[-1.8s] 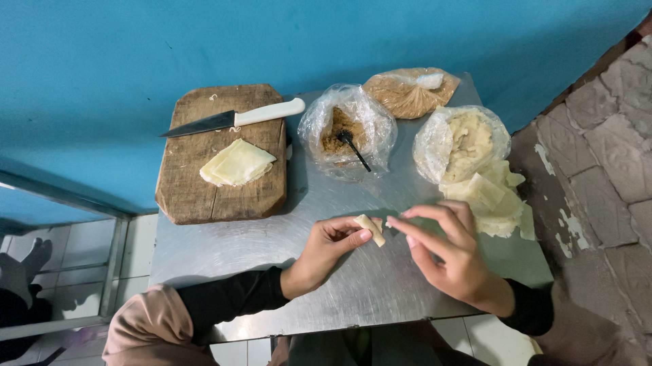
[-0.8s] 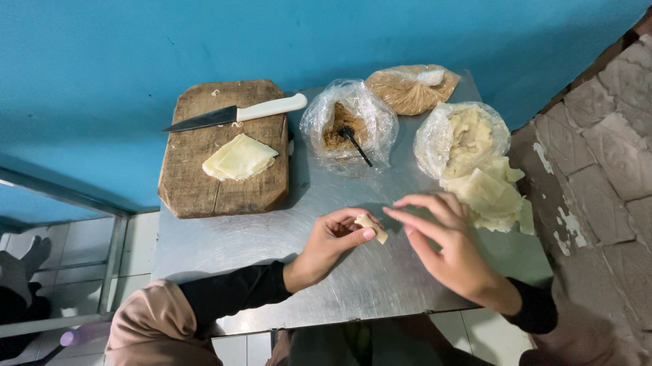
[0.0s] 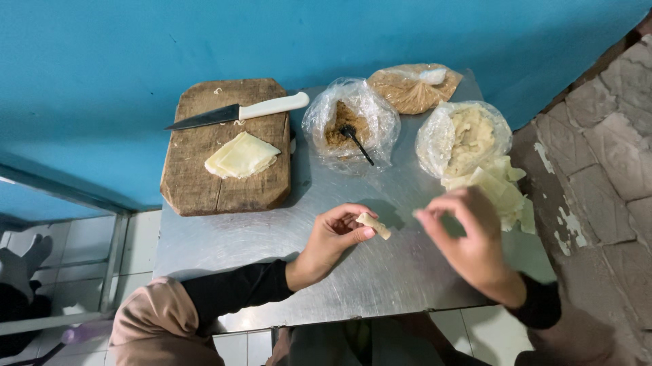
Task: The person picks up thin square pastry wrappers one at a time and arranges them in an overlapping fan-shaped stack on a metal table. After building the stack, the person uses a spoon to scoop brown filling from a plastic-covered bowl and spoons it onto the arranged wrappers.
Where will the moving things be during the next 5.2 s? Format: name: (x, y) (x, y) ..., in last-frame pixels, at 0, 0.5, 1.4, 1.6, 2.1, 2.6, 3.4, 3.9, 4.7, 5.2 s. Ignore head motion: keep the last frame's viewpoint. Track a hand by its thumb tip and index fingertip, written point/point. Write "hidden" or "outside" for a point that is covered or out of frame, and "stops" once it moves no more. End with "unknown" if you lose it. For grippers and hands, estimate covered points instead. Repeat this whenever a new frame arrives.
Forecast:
small rolled pastry: (374, 226) (375, 223) (380, 224) (388, 240) (429, 336) hidden hidden hidden hidden hidden
stack of pale yellow pastry wrappers: (242, 157) (242, 157) (242, 157) (242, 157) (242, 157) (242, 157) (242, 157) (242, 157) (256, 152) (358, 227)
left hand: (369, 231)/(373, 215) (370, 229)/(376, 213) (373, 232)/(378, 216) (382, 253)/(386, 234) (383, 273)/(393, 244) (376, 261)/(387, 241) (338, 281)/(347, 270) (239, 162)/(218, 139) (253, 153)/(239, 138) (359, 231)/(357, 205)
right hand: (418, 215)/(433, 212) (478, 169)/(457, 152) (458, 204)/(449, 192) (404, 258)/(399, 227) (445, 342)/(432, 332) (424, 272)/(410, 270) (464, 336)/(449, 325) (420, 309)/(408, 291) (372, 265)/(358, 256) (373, 232)/(371, 206)

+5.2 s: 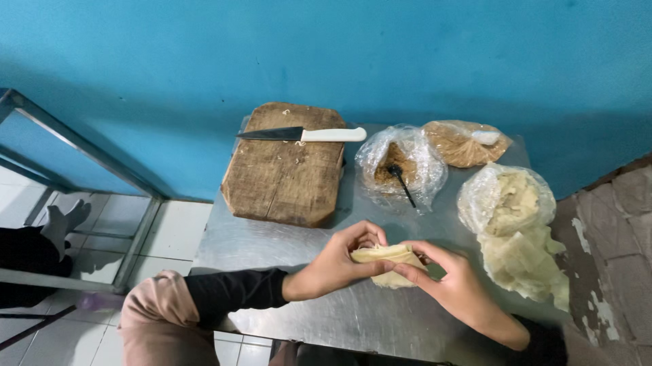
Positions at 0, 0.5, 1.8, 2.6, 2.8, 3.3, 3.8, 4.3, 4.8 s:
stack of pale yellow pastry wrappers: (389, 263) (394, 259) (367, 236) (364, 227) (374, 236) (377, 267) stops
thin pastry wrapper: hidden hidden (392, 265) (406, 239) (392, 255) (395, 244) (399, 250) (401, 252) (399, 262)
left hand: (390, 267)/(392, 241) (364, 224)/(403, 242) (356, 234)/(368, 216) (353, 229)/(352, 200) (370, 245)/(389, 242) (372, 246)/(385, 252) (373, 251)/(385, 257) (377, 257)/(387, 253) (390, 278)/(391, 267)
right hand: (401, 271)/(403, 246) (398, 257)/(399, 240) (405, 264)/(411, 256) (416, 241)/(413, 221) (416, 258)/(413, 233) (423, 263)/(416, 231) (414, 271)/(412, 232) (416, 271)/(418, 235) (403, 281)/(401, 246)

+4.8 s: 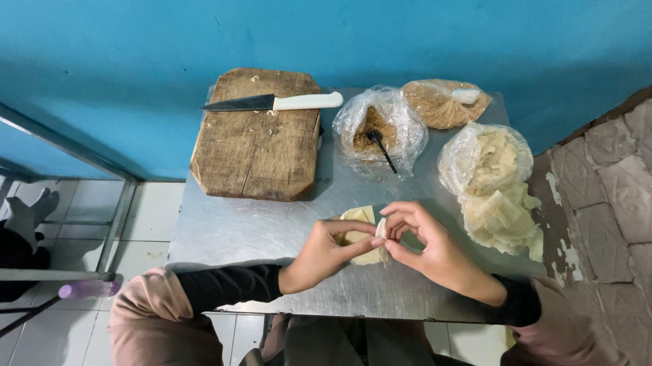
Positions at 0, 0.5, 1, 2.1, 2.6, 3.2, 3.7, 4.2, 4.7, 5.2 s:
stack of pale yellow pastry wrappers: (362, 234) (354, 224) (353, 223) (346, 215) (349, 221) (382, 299) (382, 296) (382, 295) stops
thin pastry wrapper: (382, 229) (381, 223) (381, 220) (415, 188) (441, 181) (382, 207) (387, 211) (385, 204) (382, 215) (377, 217)
thin pastry wrapper: hidden hidden hidden (368, 199) (364, 210) (397, 290) (396, 288) (396, 288) (393, 282) (393, 282)
left hand: (374, 245)/(375, 234) (363, 226)/(366, 222) (361, 227)/(360, 224) (344, 207)/(351, 210) (344, 213)/(347, 219) (380, 295)/(376, 295) (381, 293)/(376, 294) (382, 293)/(379, 294) (381, 286)/(375, 287) (381, 286)/(375, 289)
right hand: (387, 247)/(384, 213) (393, 231)/(384, 207) (399, 217)/(397, 210) (441, 177)/(439, 172) (459, 170)/(459, 163) (378, 220)/(383, 205) (392, 225)/(395, 206) (383, 224)/(380, 212) (400, 198)/(406, 197) (391, 231)/(381, 219)

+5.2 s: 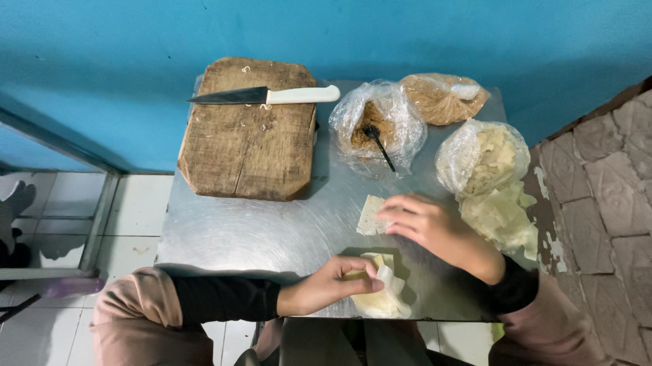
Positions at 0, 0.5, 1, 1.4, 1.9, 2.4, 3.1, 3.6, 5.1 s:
stack of pale yellow pastry wrappers: (376, 291) (377, 291) (377, 292) (377, 292) (376, 293) (374, 289) (363, 252) (364, 252) (342, 227)
thin pastry wrapper: (374, 216) (376, 206) (377, 205) (378, 209) (377, 205) (378, 206) (381, 200) stops
thin pastry wrapper: (390, 282) (390, 280) (391, 282) (390, 281) (388, 283) (386, 277) (377, 237) (386, 236) (380, 219)
left hand: (378, 286)/(371, 288) (376, 285)/(373, 288) (377, 287)/(372, 288) (376, 286)/(371, 287) (376, 288)/(369, 293) (372, 280)/(367, 286) (360, 239)/(374, 241) (360, 238)/(377, 236) (361, 235)/(346, 237)
right hand: (388, 230)/(378, 218) (396, 228)/(386, 212) (392, 228)/(386, 210) (395, 209)/(398, 199) (393, 207)/(394, 197) (394, 207)/(394, 198) (386, 242)/(378, 228) (409, 242)/(401, 233) (383, 212)/(387, 183)

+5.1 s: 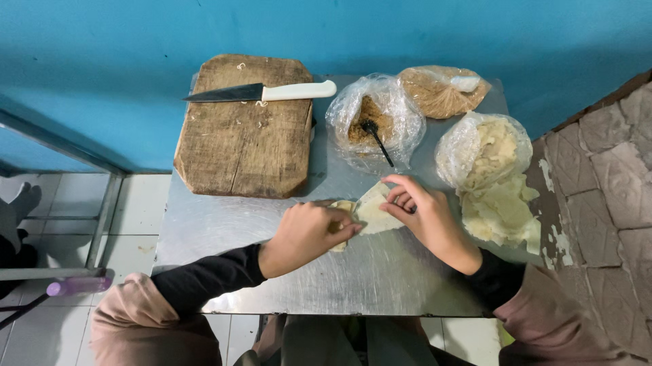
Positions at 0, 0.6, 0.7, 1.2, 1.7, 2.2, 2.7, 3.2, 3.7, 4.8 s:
stack of pale yellow pastry wrappers: (341, 224) (345, 232) (345, 233) (347, 232) (357, 220) (353, 217) (360, 225) (370, 245) (370, 251) (363, 241)
thin pastry wrapper: (379, 215) (381, 211) (381, 212) (383, 211) (384, 201) (384, 201) (384, 201) hidden hidden hidden
thin pastry wrapper: hidden hidden hidden hidden hidden hidden hidden (361, 229) (374, 211) (374, 205)
left hand: (360, 231)/(345, 233) (362, 241)/(347, 246) (363, 244)/(348, 248) (362, 237)/(359, 236) (349, 205)/(363, 171) (346, 202)/(356, 175) (367, 253)/(365, 179) (370, 248)/(379, 202) (370, 257)/(377, 212) (365, 250)/(379, 229)
right hand: (383, 208)/(386, 179) (383, 205)/(389, 189) (384, 206)/(389, 197) (387, 204)/(388, 197) (384, 223)/(383, 208) (378, 243)/(371, 232) (379, 228)/(378, 218) (374, 228)/(367, 220) (387, 212)/(383, 206) (384, 247)/(376, 234)

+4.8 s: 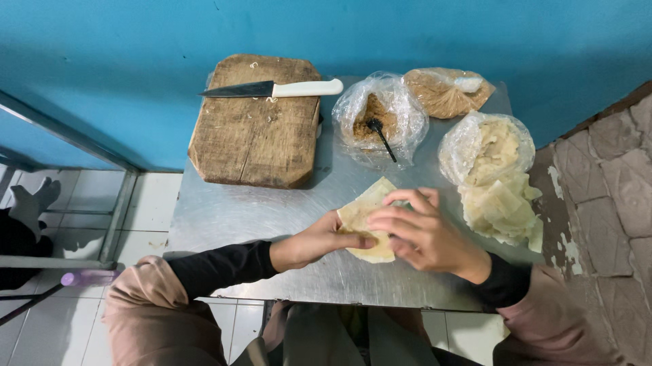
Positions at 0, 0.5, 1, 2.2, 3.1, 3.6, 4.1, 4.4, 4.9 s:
stack of pale yellow pastry wrappers: (366, 235) (367, 249) (337, 262) (330, 248) (358, 218) (360, 216) (357, 206) stops
left hand: (367, 243)/(381, 224) (369, 230)/(379, 236) (365, 238)/(349, 239) (364, 225)/(339, 226) (354, 202)/(366, 169) (360, 250)/(368, 164) (364, 236)/(363, 160) (358, 234)/(348, 146) (368, 242)/(355, 154)
right hand: (385, 239)/(377, 227) (395, 214)/(395, 205) (386, 218)/(386, 207) (385, 202)/(395, 199) (378, 247)/(373, 231) (391, 231)/(385, 223) (384, 235)/(382, 216) (388, 225)/(401, 198) (394, 223)/(395, 212)

